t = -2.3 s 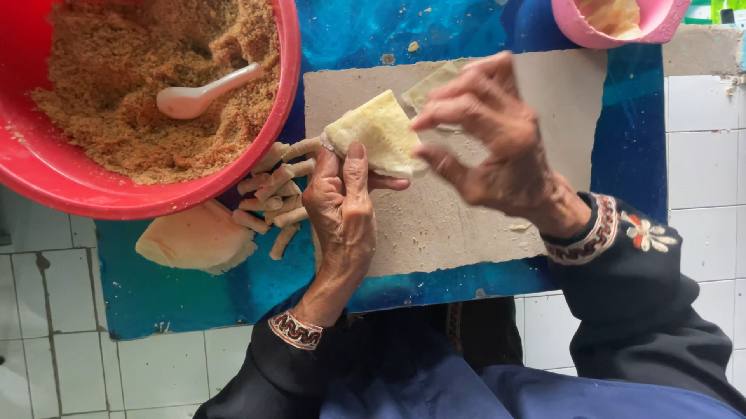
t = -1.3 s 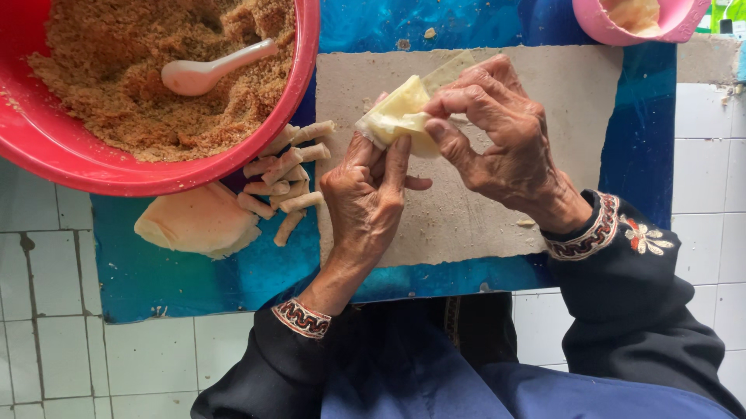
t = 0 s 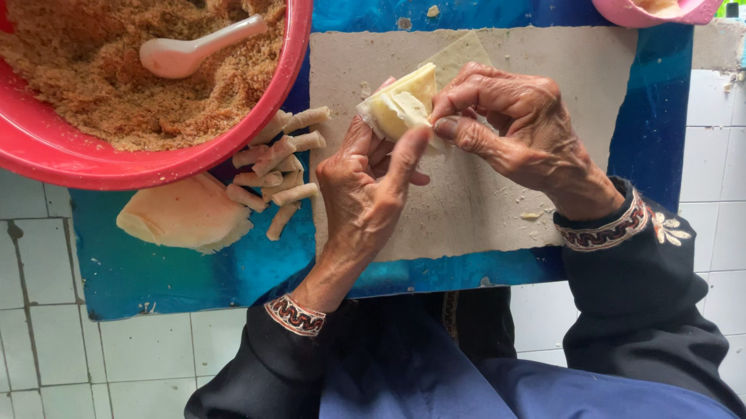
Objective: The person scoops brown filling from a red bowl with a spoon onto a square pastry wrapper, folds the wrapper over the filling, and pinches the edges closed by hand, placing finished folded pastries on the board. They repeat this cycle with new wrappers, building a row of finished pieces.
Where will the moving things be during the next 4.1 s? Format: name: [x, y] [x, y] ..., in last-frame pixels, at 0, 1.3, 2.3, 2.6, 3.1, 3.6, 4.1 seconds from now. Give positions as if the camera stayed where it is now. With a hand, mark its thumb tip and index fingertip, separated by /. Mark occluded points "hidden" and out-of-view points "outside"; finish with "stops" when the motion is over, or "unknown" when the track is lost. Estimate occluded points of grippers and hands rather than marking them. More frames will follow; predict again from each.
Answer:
stack of pale pastry wrappers: [400, 105] [400, 107] [400, 111] [399, 108] [396, 102] [372, 101] [372, 98]
thin triangular pastry wrapper: hidden hidden [430, 109] [440, 88] [471, 58] [510, 30] [489, 30]
left hand: [417, 133]/[393, 82] [412, 129]/[397, 84] [419, 135]/[398, 91] [409, 128]/[393, 87] [398, 124]/[382, 82] [371, 117]/[361, 87] [369, 118]/[355, 79]
right hand: [444, 136]/[438, 124] [444, 133]/[441, 122] [451, 115]/[448, 111] [472, 90]/[455, 83] [491, 68]/[471, 52] [536, 48]/[522, 25] [520, 46]/[513, 36]

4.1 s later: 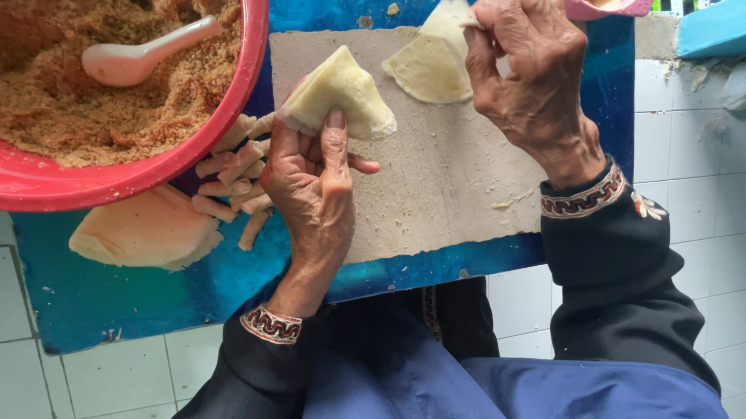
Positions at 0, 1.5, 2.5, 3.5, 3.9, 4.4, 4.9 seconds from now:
thin triangular pastry wrapper: [450, 26] [430, 85] [410, 97] [419, 90] [418, 90] [417, 90] [423, 87]
right hand: [480, 40]/[473, 31] [454, 43]/[443, 36] [410, 51]/[398, 51] [424, 64]/[423, 52] [424, 60]/[428, 57] [433, 60]/[430, 55] [423, 56]/[425, 39]

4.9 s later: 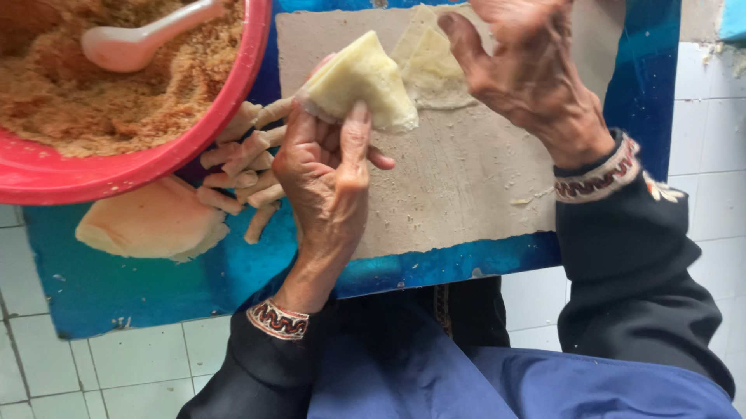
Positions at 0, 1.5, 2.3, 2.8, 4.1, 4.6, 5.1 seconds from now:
stack of pale pastry wrappers: [360, 84] [354, 86] [355, 85] [368, 75] [349, 83] [352, 85] [380, 84]
thin triangular pastry wrapper: hidden outside [436, 67] stops
thin triangular pastry wrapper: hidden hidden hidden hidden [489, 41] [446, 106] [453, 109]
left hand: [363, 110]/[335, 57] [349, 98]/[328, 55] [357, 105]/[330, 53] [385, 117]/[361, 64] [355, 103]/[333, 70] [362, 102]/[349, 76] [383, 118]/[365, 67]
right hand: [442, 39]/[444, 19] [498, 11]/[496, 3] [442, 119]/[447, 94] [396, 123]/[402, 96] [487, 53]/[495, 43] [465, 120]/[467, 120] [421, 127]/[433, 98]

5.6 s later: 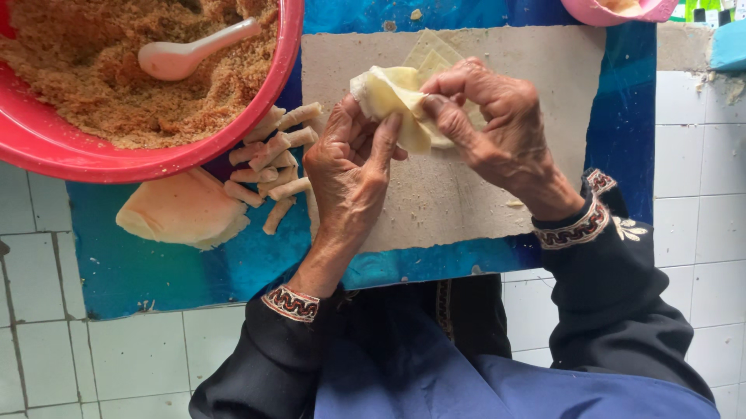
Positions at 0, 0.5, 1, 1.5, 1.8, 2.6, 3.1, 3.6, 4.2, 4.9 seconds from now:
stack of pale pastry wrappers: [390, 100] [366, 95] [367, 94] [370, 96] [377, 96] [396, 92] [396, 93] [396, 98] [373, 97] [388, 89]
thin triangular pastry wrapper: hidden [480, 50] [452, 121] [446, 129] [459, 131] [459, 131] [459, 131] [459, 131] [459, 131] hidden
thin triangular pastry wrapper: hidden hidden hidden hidden hidden hidden hidden [496, 78] [455, 139] [447, 150]
left hand: [397, 118]/[382, 87] [372, 110]/[363, 87] [374, 109]/[362, 84] [377, 111]/[366, 88] [381, 115]/[373, 89] [407, 128]/[383, 82] [411, 129]/[386, 87] [388, 123]/[371, 90] [381, 120]/[364, 88] [398, 125]/[375, 82]
right hand: [428, 111]/[425, 96] [494, 69]/[497, 60] [463, 150]/[465, 139] [472, 152]/[463, 149] [475, 122]/[465, 116] [426, 126]/[426, 115] [419, 141]/[429, 118] [534, 74]/[523, 61] [471, 158]/[475, 152] [407, 133]/[416, 112]

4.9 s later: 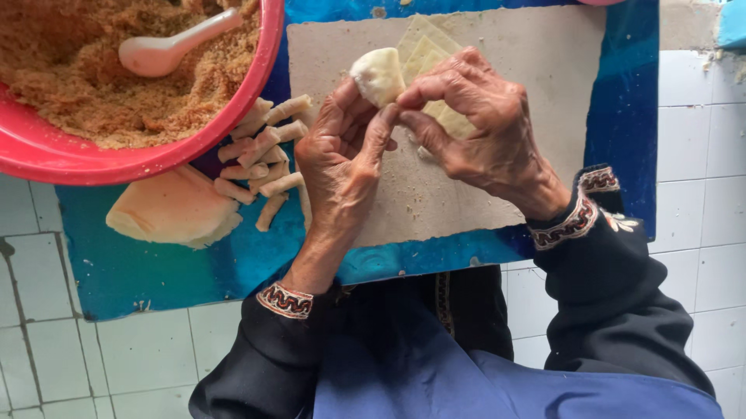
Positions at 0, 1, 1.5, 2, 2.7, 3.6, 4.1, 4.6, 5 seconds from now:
stack of pale pastry wrappers: [379, 77] [400, 77] [403, 71] [408, 72] [407, 71] [412, 82] [401, 72] [398, 71] [387, 68]
thin triangular pastry wrapper: hidden hidden hidden hidden hidden hidden [443, 54] [461, 65] [485, 76]
left hand: [392, 114]/[366, 70] [399, 108]/[377, 66] [413, 110]/[384, 55] [416, 110]/[389, 50] [406, 99]/[391, 48] [411, 101]/[398, 53] [390, 84]/[374, 40] [376, 71]/[360, 32] [378, 70]/[364, 34]
right hand: [400, 122]/[408, 99] [423, 100]/[413, 94] [428, 98]/[422, 88] [425, 100]/[421, 97] [424, 102]/[429, 94] [427, 93]/[427, 69] [503, 38]/[474, 33] [520, 42]/[496, 26] [562, 48]/[517, 56]

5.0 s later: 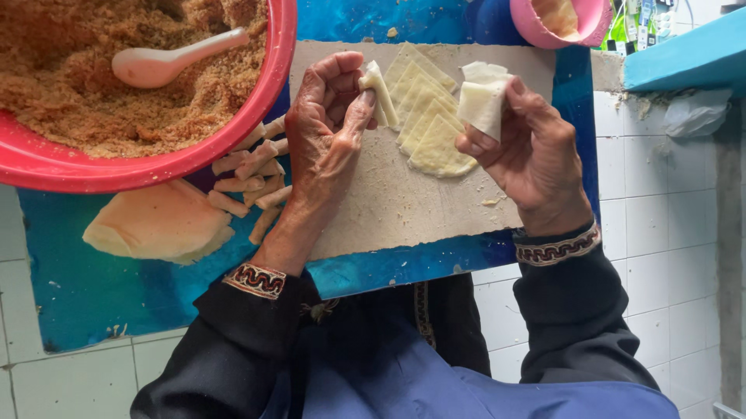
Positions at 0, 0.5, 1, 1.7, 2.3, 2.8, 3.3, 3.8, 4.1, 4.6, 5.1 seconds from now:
stack of pale pastry wrappers: [378, 92] [379, 95] [377, 95] [386, 98] [409, 99] [400, 111] [392, 105] [392, 106] [392, 104] [416, 134] [445, 143]
thin triangular pastry wrapper: [483, 100] [491, 145] [460, 122] [442, 159] [442, 144] [442, 144] [442, 144] [442, 144] [442, 144] hidden hidden
thin triangular pastry wrapper: hidden hidden hidden hidden hidden [459, 93] [444, 169] [454, 171] stops
left hand: [370, 93]/[357, 60] [372, 96]/[360, 63] [371, 97]/[356, 62] [379, 101]/[367, 65] [409, 126]/[399, 79] [405, 119]/[398, 76] [398, 118]/[389, 75] [398, 119]/[389, 76] [398, 118]/[390, 77] [421, 146]/[424, 98] [436, 161]/[429, 92]
right hand: [529, 82]/[491, 87] [523, 140]/[490, 129] [475, 126]/[482, 122] [437, 183]/[446, 162] [414, 136]/[429, 112] [485, 86]/[479, 77] [465, 178]/[469, 170] [473, 197]/[477, 188] [445, 207]/[459, 188] [439, 161]/[441, 135] [456, 151]/[440, 130]

